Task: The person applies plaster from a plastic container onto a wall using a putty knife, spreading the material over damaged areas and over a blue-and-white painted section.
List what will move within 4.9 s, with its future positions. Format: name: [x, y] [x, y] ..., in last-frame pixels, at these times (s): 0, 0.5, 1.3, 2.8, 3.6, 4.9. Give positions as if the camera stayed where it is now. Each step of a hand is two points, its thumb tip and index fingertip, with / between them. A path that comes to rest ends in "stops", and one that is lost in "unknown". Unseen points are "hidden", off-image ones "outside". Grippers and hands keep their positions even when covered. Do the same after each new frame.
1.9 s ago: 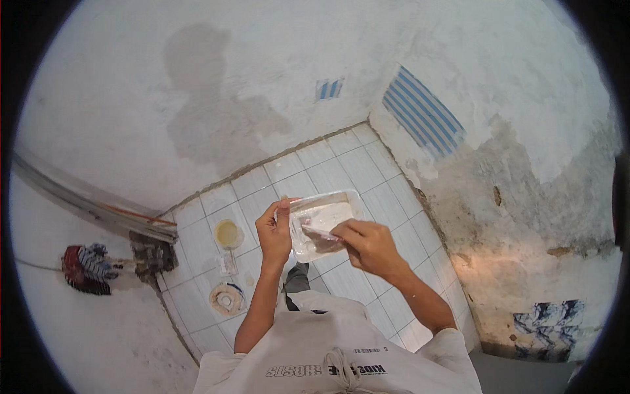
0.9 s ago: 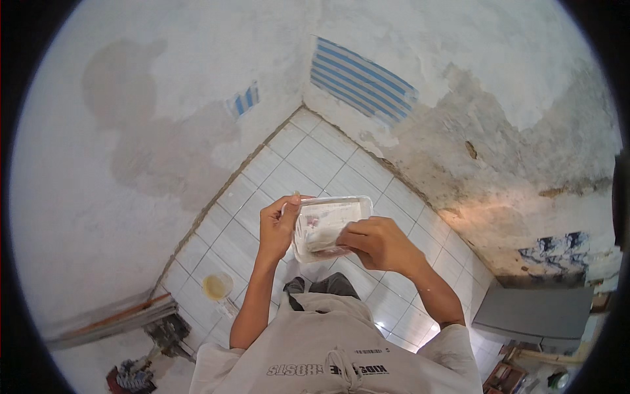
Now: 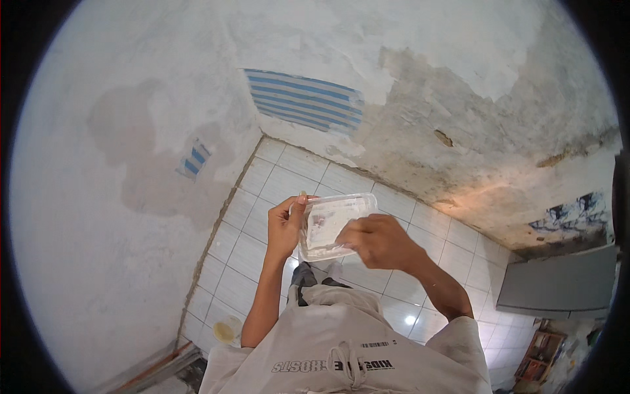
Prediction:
clear plastic plaster container: [336, 226] [352, 201] [349, 193] [336, 179] [332, 169] [327, 178]
red-handled putty knife: [333, 245] [349, 208] [345, 205] [325, 194] [320, 185] [368, 170]
left hand: [305, 197]/[316, 203] [330, 165]/[340, 173] [328, 155]/[338, 165] [317, 143]/[328, 154] [313, 134]/[324, 143] [314, 139]/[323, 150]
right hand: [353, 242]/[346, 244] [371, 219]/[365, 211] [362, 211]/[358, 203] [349, 207]/[340, 193] [344, 193]/[335, 182] [364, 173]/[366, 169]

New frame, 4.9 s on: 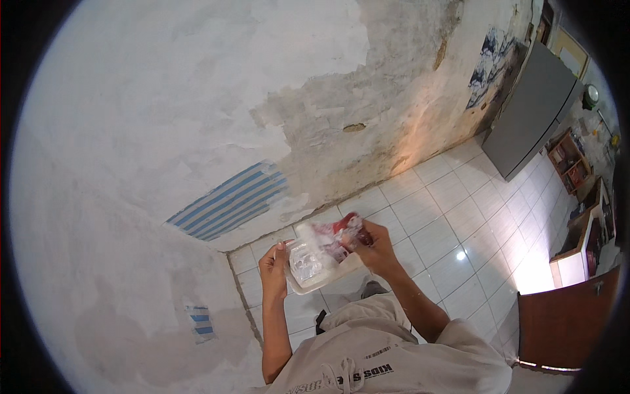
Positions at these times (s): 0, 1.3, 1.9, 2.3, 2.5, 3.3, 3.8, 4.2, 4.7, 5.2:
clear plastic plaster container: [317, 260] [289, 229] [273, 220] [275, 217] [280, 216] [279, 210] [280, 211] [282, 209] [288, 218] [322, 233]
red-handled putty knife: [343, 232] [333, 214] [302, 197] [312, 198] [302, 200] [294, 202] [294, 208] [300, 198] [319, 238] [322, 232]
left hand: [280, 243]/[292, 243] [274, 219]/[278, 224] [260, 208]/[264, 212] [265, 204]/[268, 208] [269, 201]/[272, 206] [270, 192]/[274, 199] [274, 192]/[275, 199] [275, 190]/[278, 197] [280, 200]/[282, 207] [326, 219]/[326, 224]
right hand: [343, 238]/[340, 232] [333, 218]/[334, 216] [299, 204]/[303, 199] [310, 204]/[314, 199] [297, 205]/[301, 201] [289, 210]/[293, 205] [287, 211]/[291, 206] [295, 200]/[300, 197] [316, 239]/[321, 238] [324, 239]/[325, 234]

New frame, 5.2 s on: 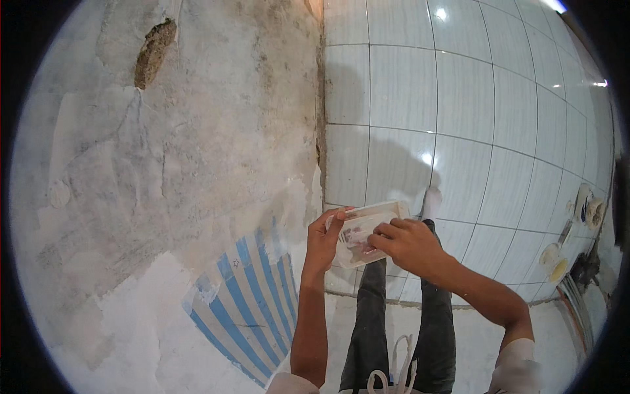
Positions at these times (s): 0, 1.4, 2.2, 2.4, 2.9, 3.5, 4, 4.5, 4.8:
clear plastic plaster container: [368, 234] [345, 227] [373, 220] [360, 222] [343, 246] [337, 235] [351, 231] [347, 223] [342, 219]
red-handled putty knife: [367, 243] [378, 157] [313, 209] [319, 202] [326, 227] [312, 201] [317, 198] [356, 199] [388, 200]
left hand: [343, 213]/[352, 211] [302, 222]/[314, 216] [334, 221]/[345, 216] [320, 221]/[331, 215] [309, 252]/[317, 244] [306, 237]/[312, 235] [317, 232]/[324, 228] [316, 222]/[325, 218] [315, 216]/[323, 211]
right hand: [385, 246]/[376, 242] [383, 160]/[383, 155] [314, 213]/[314, 208] [317, 209]/[318, 204] [324, 233]/[323, 231] [314, 204]/[313, 198] [319, 209]/[320, 202] [355, 224]/[357, 218] [390, 204]/[391, 200]

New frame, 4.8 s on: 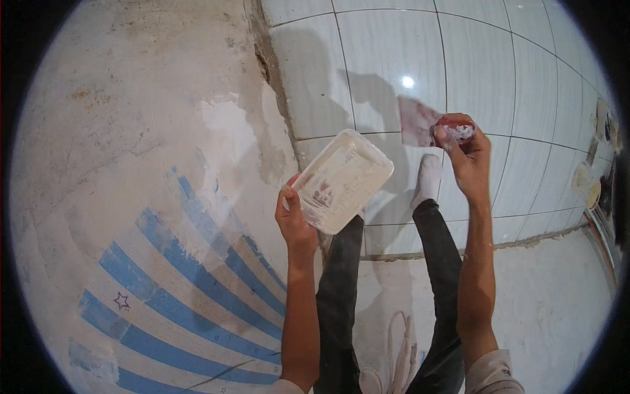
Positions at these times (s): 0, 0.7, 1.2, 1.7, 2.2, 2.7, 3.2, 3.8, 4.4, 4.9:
clear plastic plaster container: [342, 181] [366, 193] [350, 203] [352, 195] [388, 207] [390, 203] [386, 197] [328, 189] [319, 142] [319, 167]
red-handled putty knife: [431, 126] [361, 221] [388, 172] [394, 129] [290, 178] [289, 172] [294, 168] [370, 140] [403, 103] [355, 130]
left hand: [287, 190]/[301, 175] [316, 176]/[330, 174] [295, 193]/[309, 186] [297, 203]/[307, 189] [345, 212]/[354, 200] [345, 205]/[355, 194] [336, 201]/[347, 190] [275, 204]/[288, 189] [285, 154]/[291, 147] [280, 179]/[288, 169]
right hand: [438, 134]/[437, 124] [384, 222]/[375, 220] [396, 183]/[391, 175] [403, 129]/[399, 121] [293, 178]/[292, 174] [296, 181]/[292, 173] [299, 174]/[299, 170] [370, 144]/[372, 138] [405, 101]/[410, 98] [358, 131]/[356, 127]

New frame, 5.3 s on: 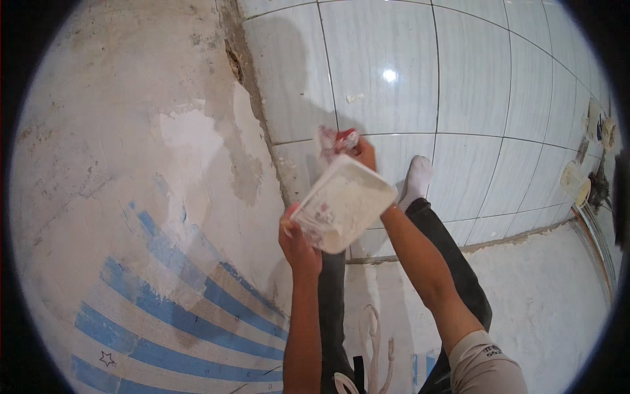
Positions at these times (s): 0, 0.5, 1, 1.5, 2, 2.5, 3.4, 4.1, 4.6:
clear plastic plaster container: [344, 204] [309, 139] [299, 130] [299, 155] [354, 220] [329, 205] [276, 209] [288, 210] [294, 206]
red-handled putty knife: [337, 142] [394, 111] [377, 108] [345, 125] [305, 171] [257, 211] [348, 134] [351, 82] [350, 88]
left hand: [286, 222]/[297, 205] [271, 145]/[279, 139] [266, 139]/[271, 131] [260, 168]/[267, 158] [299, 242]/[312, 221] [271, 237]/[284, 211] [234, 252]/[246, 220] [242, 247]/[255, 221] [248, 243]/[260, 215]
right hand: [337, 145]/[338, 140] [395, 109]/[397, 107] [381, 108]/[385, 105] [346, 127]/[344, 121] [309, 168]/[312, 162] [275, 234]/[272, 216] [349, 138]/[350, 129] [357, 85]/[358, 68] [355, 97]/[358, 84]

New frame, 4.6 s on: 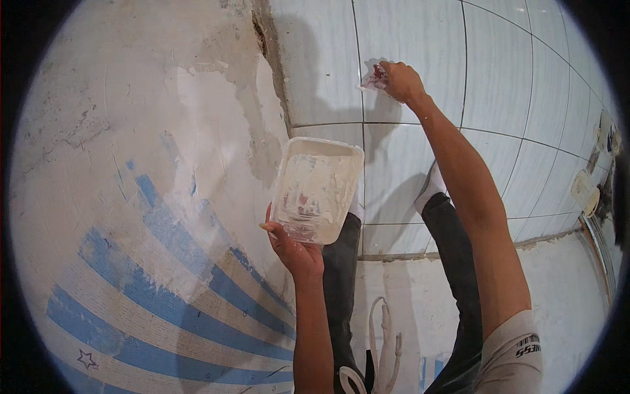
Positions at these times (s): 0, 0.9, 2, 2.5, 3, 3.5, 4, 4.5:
clear plastic plaster container: [316, 190] [317, 189] [363, 193] [330, 190] [328, 186] [331, 183] [330, 186] [353, 187]
red-handled putty knife: [375, 76] [370, 79] [322, 144] [368, 70] [354, 73] [355, 91] [388, 159] [349, 131]
left hand: [263, 228]/[276, 200] [265, 228]/[276, 198] [301, 219]/[309, 195] [270, 217]/[284, 195] [266, 212]/[279, 191] [270, 209]/[283, 189] [270, 214]/[284, 191] [291, 216]/[300, 191]
right hand: [380, 85]/[383, 72] [378, 85]/[376, 68] [330, 143]/[330, 139] [377, 71]/[375, 57] [361, 70]/[357, 64] [363, 88]/[360, 85] [383, 160]/[381, 153] [362, 149]/[354, 143]

